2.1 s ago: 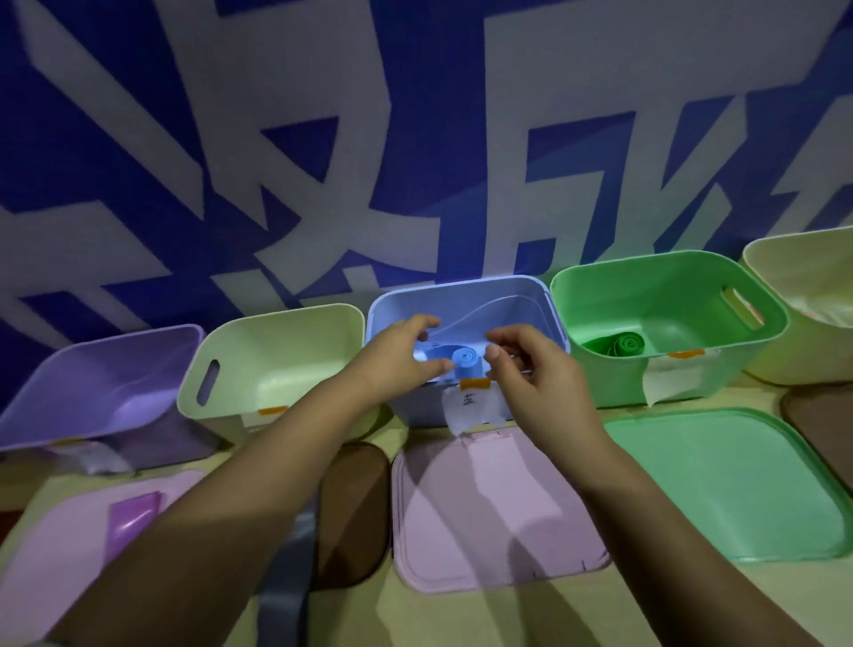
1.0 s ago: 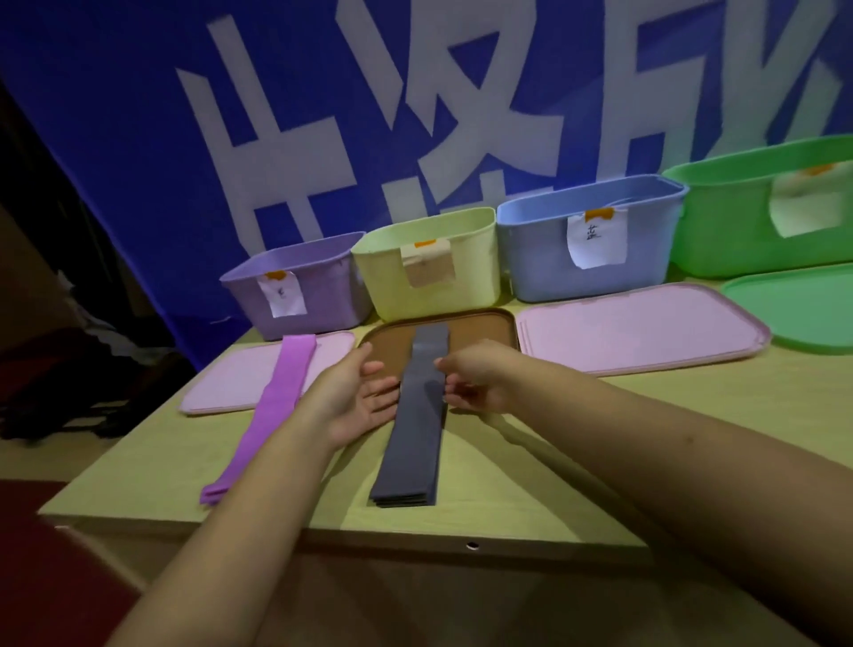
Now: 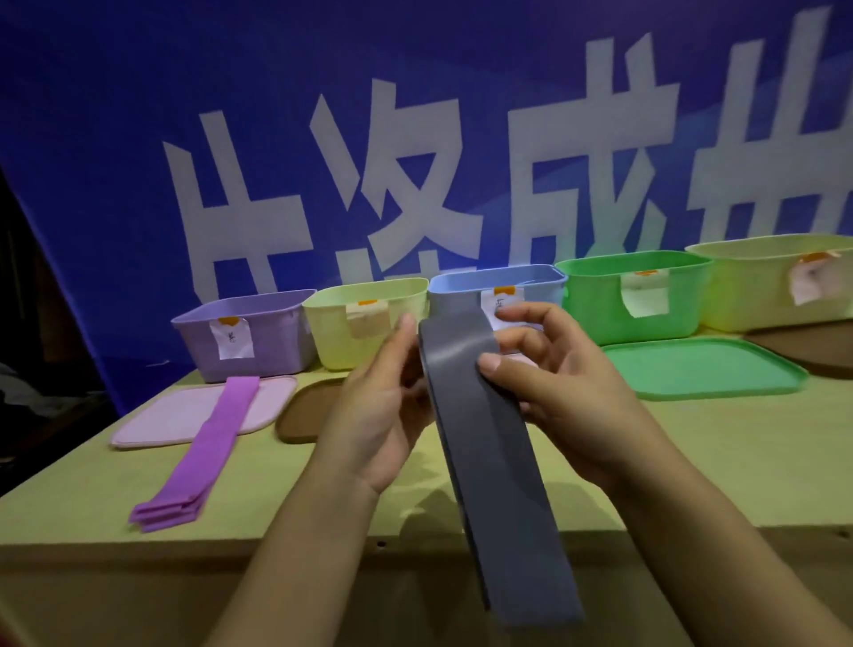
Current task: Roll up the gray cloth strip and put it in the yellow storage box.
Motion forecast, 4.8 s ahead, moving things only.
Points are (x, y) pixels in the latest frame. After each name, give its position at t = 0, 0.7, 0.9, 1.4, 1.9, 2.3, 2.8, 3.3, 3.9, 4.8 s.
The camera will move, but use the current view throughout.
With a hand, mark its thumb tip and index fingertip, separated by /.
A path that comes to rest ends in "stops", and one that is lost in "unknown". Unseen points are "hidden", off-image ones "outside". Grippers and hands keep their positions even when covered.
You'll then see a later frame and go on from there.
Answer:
gray cloth strip: (496, 460) (552, 527) (546, 524) (549, 538) (538, 528) (543, 537) (555, 519) (543, 534) (540, 539) (547, 549)
left hand: (415, 317)/(456, 331) (547, 486)/(536, 454) (519, 441)/(511, 412) (538, 460)/(530, 424) (501, 441)/(512, 454) (506, 449)/(521, 458) (525, 453)/(540, 441) (525, 451)/(533, 439) (504, 452)/(525, 429) (502, 447)/(531, 428)
right hand: (473, 360)/(490, 317) (555, 435)/(575, 410) (535, 451)/(560, 425) (551, 431)/(566, 414) (535, 447)/(559, 446) (535, 442)/(559, 442) (556, 438)/(564, 432) (536, 442)/(563, 416) (534, 460)/(557, 431) (556, 456)/(558, 437)

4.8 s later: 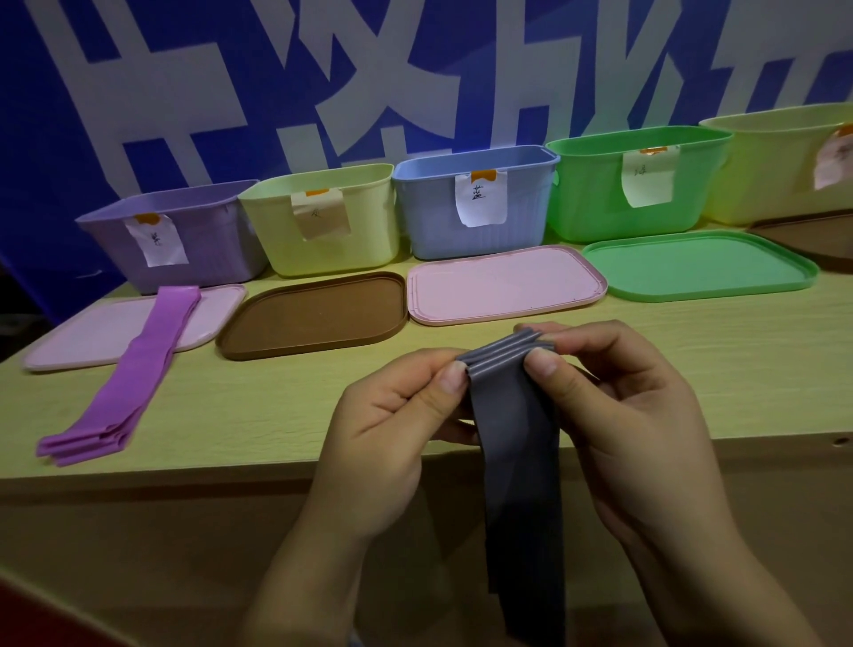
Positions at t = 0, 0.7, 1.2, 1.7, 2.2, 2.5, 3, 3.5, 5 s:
gray cloth strip: (520, 474) (500, 474) (505, 470) (507, 474) (462, 494) (470, 505) (480, 511) (467, 498) (484, 498)
left hand: (469, 366)/(508, 341) (477, 382)/(504, 351) (488, 378)/(487, 328) (474, 383)/(487, 341) (464, 411)/(454, 359) (501, 424)/(526, 381) (505, 398)/(549, 379) (434, 357)/(540, 362) (489, 396)/(531, 386)
right hand: (540, 376)/(544, 351) (517, 377)/(536, 331) (521, 375)/(532, 355) (506, 384)/(527, 368) (488, 409)/(460, 386) (477, 395)/(453, 379) (477, 385)/(456, 360) (490, 362)/(466, 342) (468, 387)/(440, 350)

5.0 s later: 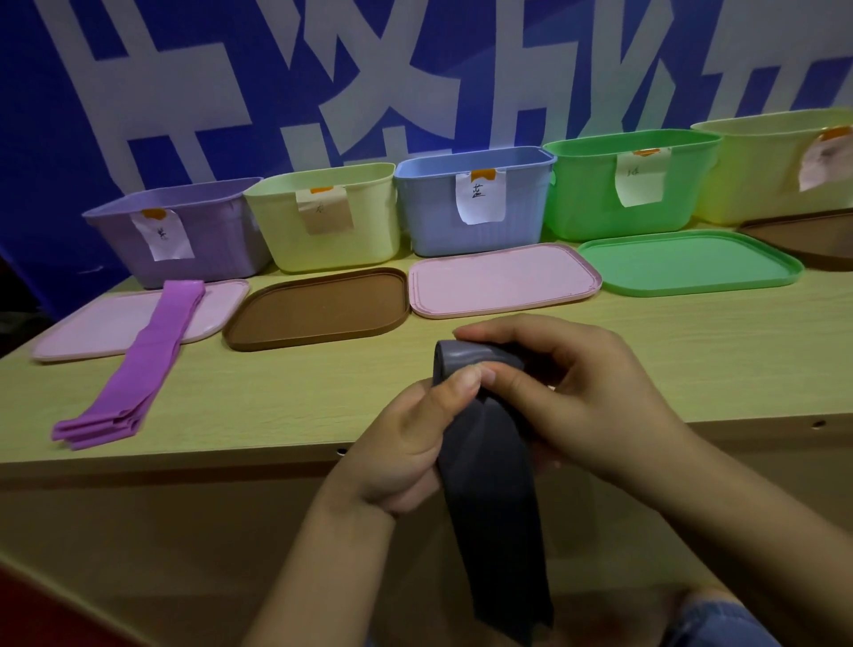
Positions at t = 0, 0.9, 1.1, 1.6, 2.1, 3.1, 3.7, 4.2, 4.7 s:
gray cloth strip: (488, 467) (482, 413) (474, 427) (471, 410) (469, 426) (485, 427) (471, 405) (474, 410) (481, 423)
left hand: (493, 372)/(531, 367) (456, 351)/(516, 454) (464, 339)/(508, 461) (466, 340)/(504, 431) (483, 377)/(521, 355) (522, 396)/(534, 362) (487, 347)/(521, 403) (488, 342)/(509, 401) (499, 395)/(523, 352)
right hand: (473, 366)/(447, 331) (487, 359)/(469, 321) (480, 375)/(473, 343) (488, 325)/(462, 371) (485, 365)/(459, 337) (470, 339)/(452, 299) (487, 346)/(475, 311) (484, 372)/(473, 333) (491, 370)/(464, 352)

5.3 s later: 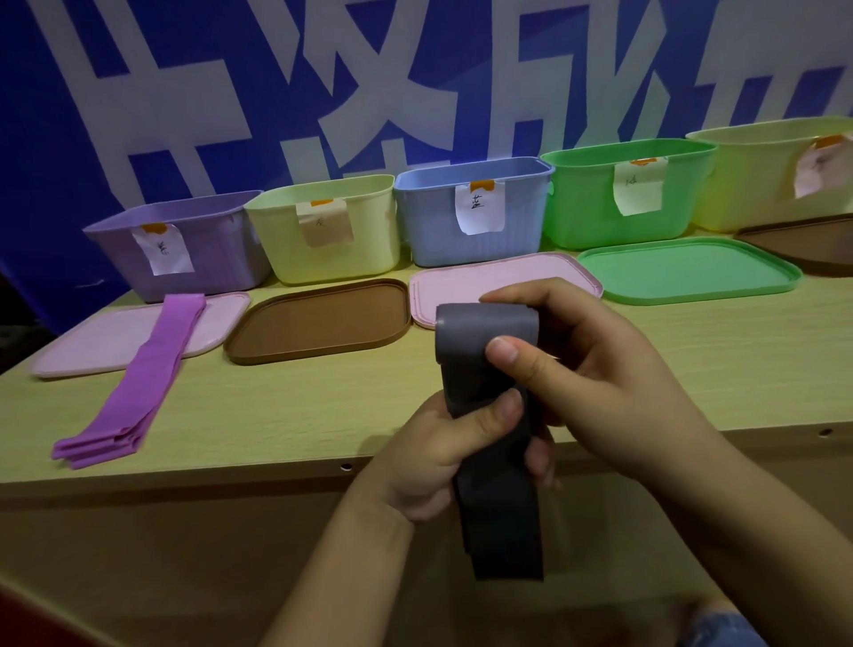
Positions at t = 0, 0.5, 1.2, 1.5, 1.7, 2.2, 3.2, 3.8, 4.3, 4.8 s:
gray cloth strip: (488, 394) (484, 399) (481, 430) (481, 429) (478, 439) (485, 385) (474, 415) (486, 411) (479, 405) (490, 378)
left hand: (536, 396)/(555, 400) (531, 428)/(557, 441) (495, 355)/(541, 404) (513, 404)/(538, 400) (518, 414)/(547, 396) (512, 400)/(535, 370) (463, 369)/(526, 368) (512, 379)/(541, 368) (496, 395)/(534, 366) (534, 414)/(537, 419)
right hand: (497, 347)/(485, 309) (498, 364)/(484, 327) (483, 398)/(479, 354) (515, 354)/(480, 342) (493, 381)/(462, 366) (493, 356)/(485, 320) (459, 372)/(461, 316) (504, 319)/(468, 339) (481, 382)/(472, 345) (500, 341)/(493, 316)

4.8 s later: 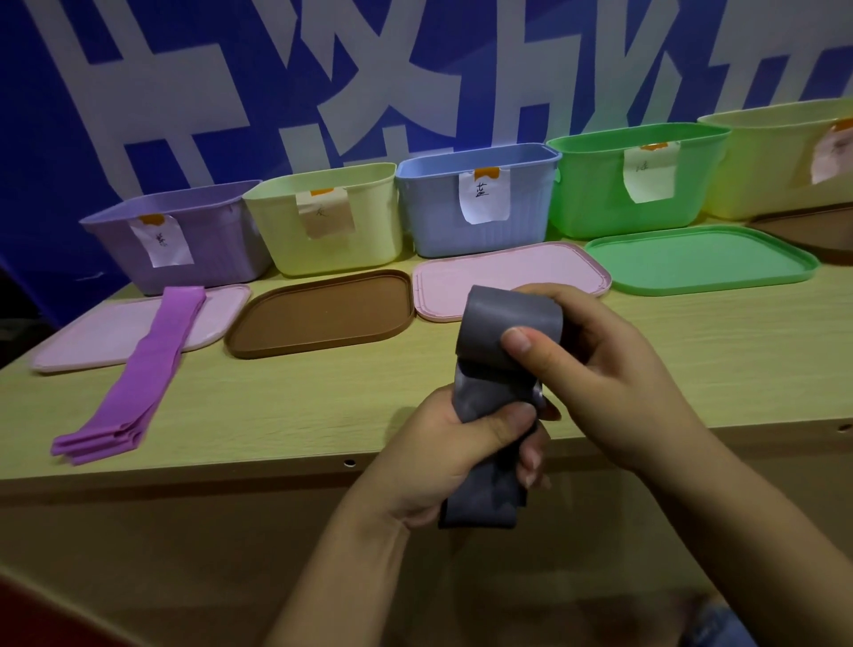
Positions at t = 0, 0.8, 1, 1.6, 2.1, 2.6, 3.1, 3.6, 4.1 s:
gray cloth strip: (498, 374) (480, 388) (487, 397) (510, 357) (523, 369) (522, 368) (494, 379) (503, 375) (494, 390)
left hand: (545, 411)/(548, 416) (488, 359)/(520, 404) (504, 371)/(517, 413) (531, 414)/(522, 379) (541, 398)/(582, 404) (534, 440)/(572, 428) (514, 414)/(550, 410) (496, 357)/(552, 380) (511, 367)/(494, 345)
right hand: (509, 335)/(501, 309) (480, 389)/(480, 335) (514, 367)/(485, 330) (522, 329)/(502, 311) (543, 305)/(524, 334) (533, 320)/(512, 333) (501, 341)/(485, 320) (482, 381)/(481, 308) (532, 350)/(493, 297)

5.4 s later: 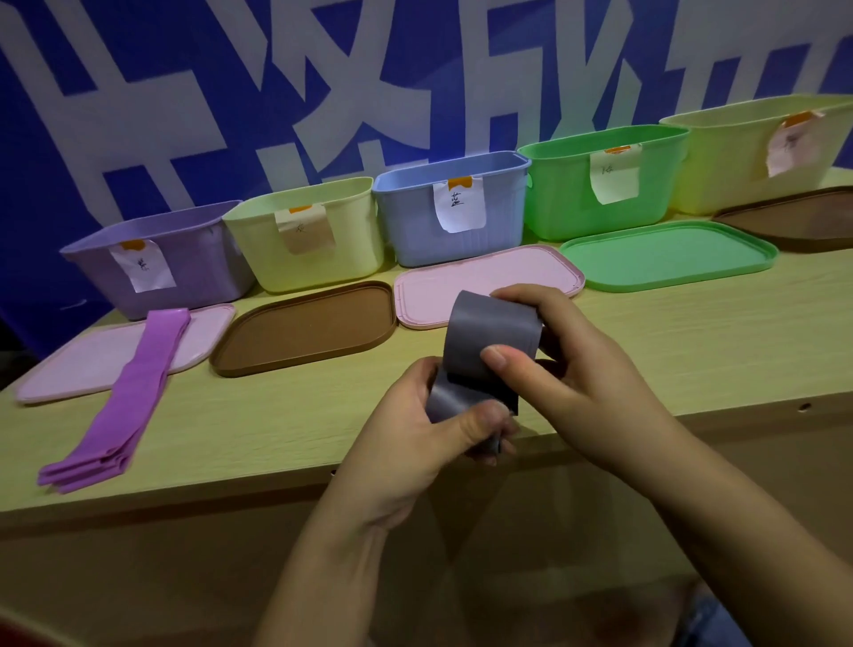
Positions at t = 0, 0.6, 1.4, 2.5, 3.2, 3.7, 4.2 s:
gray cloth strip: (485, 358) (487, 363) (482, 382) (518, 353) (501, 363) (465, 368) (433, 357)
left hand: (527, 411)/(486, 366) (450, 344)/(507, 357) (506, 369)/(478, 349) (568, 437)/(518, 318) (472, 307)/(473, 342) (479, 354)/(466, 327) (393, 314)/(404, 327)
right hand: (495, 354)/(492, 297) (482, 379)/(484, 320) (510, 357)/(481, 332) (555, 330)/(537, 288) (486, 377)/(531, 297) (502, 313)/(473, 345) (443, 297)/(443, 333)

